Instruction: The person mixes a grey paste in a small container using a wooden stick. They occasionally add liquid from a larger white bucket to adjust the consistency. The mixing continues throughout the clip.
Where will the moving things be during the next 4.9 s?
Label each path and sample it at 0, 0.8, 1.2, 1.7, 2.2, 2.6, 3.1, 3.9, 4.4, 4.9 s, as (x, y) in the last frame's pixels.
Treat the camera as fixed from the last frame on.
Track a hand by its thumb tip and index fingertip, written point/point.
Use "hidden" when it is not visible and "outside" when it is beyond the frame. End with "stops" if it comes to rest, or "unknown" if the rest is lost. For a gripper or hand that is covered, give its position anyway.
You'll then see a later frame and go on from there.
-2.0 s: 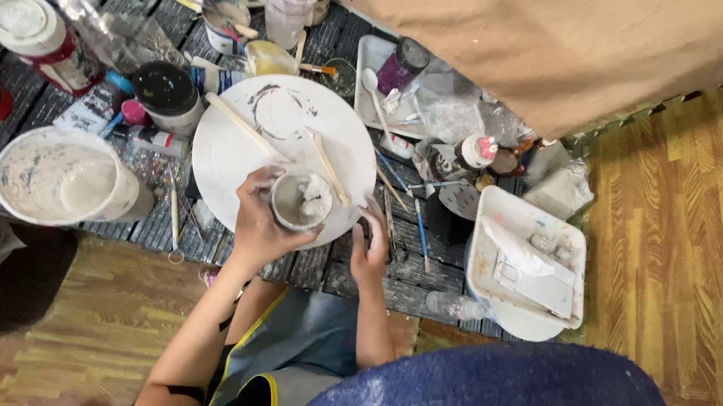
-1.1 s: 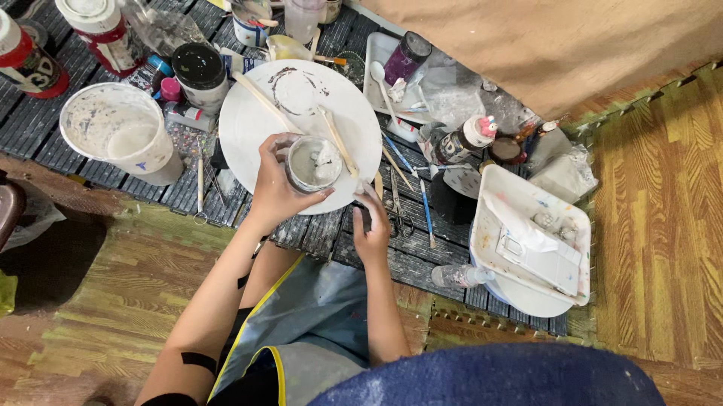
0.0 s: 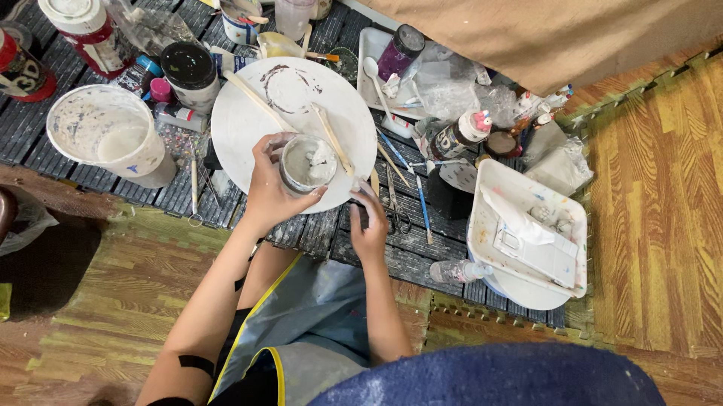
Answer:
small container of grey paste: (307, 164) (314, 174) (318, 181) (315, 178) (319, 178) stops
wooden stick tool: (333, 138) (350, 150) (381, 176) (338, 191) (343, 193) (349, 198) (341, 195) (349, 198) (363, 196) (383, 189)
left hand: (325, 189)/(279, 135) (329, 203)/(284, 142) (326, 207)/(295, 151) (331, 202)/(289, 148) (332, 204)/(297, 149) (329, 204)/(292, 151) (330, 203)/(295, 153) (331, 205)/(310, 148) stops
right hand: (354, 204)/(355, 192) (375, 163)/(373, 158) (429, 179)/(415, 179) (362, 220)/(357, 214) (357, 216)/(350, 213) (376, 222)/(367, 218) (349, 219)/(347, 212) (382, 191)/(366, 202) (399, 201)/(393, 202) (429, 202)/(413, 202)

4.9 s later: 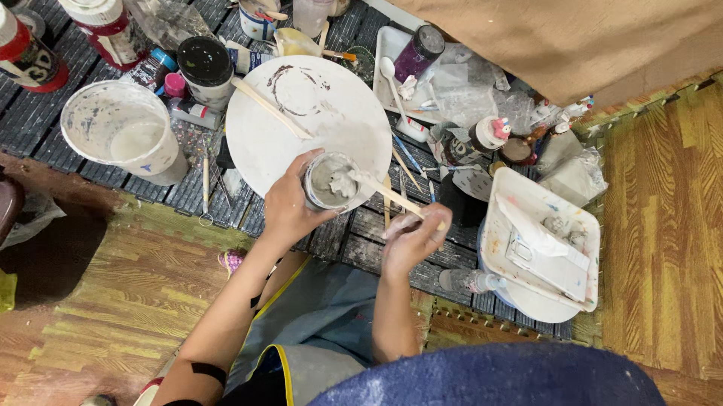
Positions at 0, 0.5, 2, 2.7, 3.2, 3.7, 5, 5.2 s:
small container of grey paste: (332, 182) (332, 181) (335, 196) (330, 192) (330, 192) (332, 194) (340, 196) (342, 197)
wooden stick tool: (394, 197) (392, 185) (350, 197) (349, 203) (362, 215) (364, 216) (379, 216) (381, 203)
left hand: (341, 210)/(318, 152) (340, 209)/(311, 152) (331, 220)/(325, 165) (331, 220)/(323, 160) (330, 219)/(320, 160) (330, 218)/(320, 161) (329, 221)/(332, 163) (331, 221)/(333, 165)
right hand: (441, 213)/(424, 211) (423, 202)/(420, 202) (386, 198)/(370, 203) (370, 216)/(349, 206) (383, 230)/(369, 225) (398, 210)/(374, 217) (410, 220)/(394, 213) (396, 207)/(387, 204)

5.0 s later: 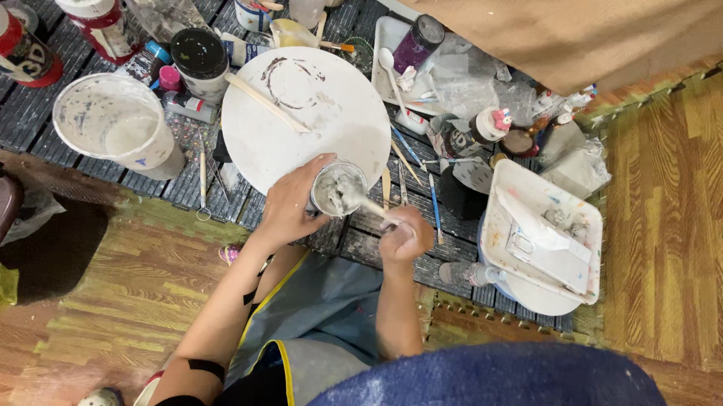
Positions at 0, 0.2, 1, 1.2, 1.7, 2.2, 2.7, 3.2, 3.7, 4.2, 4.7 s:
wooden stick tool: (377, 210) (380, 197) (371, 203) (391, 202) (367, 197) (361, 205) (375, 205) (346, 211) (378, 201) (361, 212) (365, 214)
left hand: (327, 215)/(330, 156) (329, 215)/(331, 157) (344, 213)/(330, 152) stops
right hand: (409, 214)/(393, 206) (395, 201)/(386, 198) (403, 205)/(390, 208) (415, 206)/(404, 209) (383, 210)/(374, 208) (369, 216)/(365, 215) (403, 205)/(390, 211) (360, 226)/(353, 221) (399, 213)/(386, 209) (382, 222)/(372, 220) (384, 222)/(374, 218)

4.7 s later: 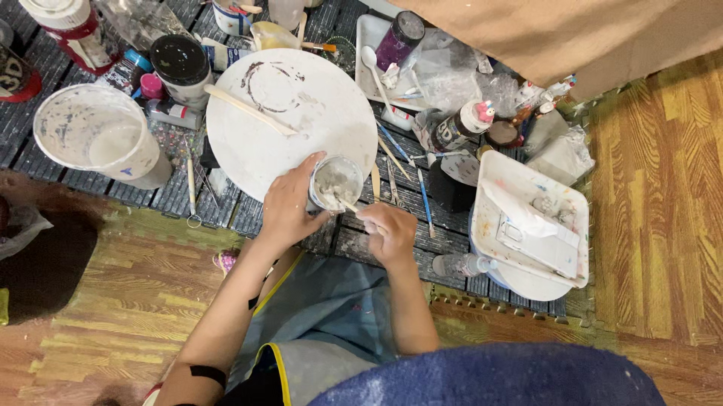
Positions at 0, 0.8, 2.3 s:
small container of grey paste: (336, 184) (330, 179) (309, 182)
wooden stick tool: (354, 210) (370, 191) (368, 184)
left hand: (332, 212)/(317, 152) (343, 207)/(311, 154) (317, 216)/(280, 158)
right hand: (373, 216)/(363, 213) (391, 175)/(378, 191) (400, 203)/(388, 197)

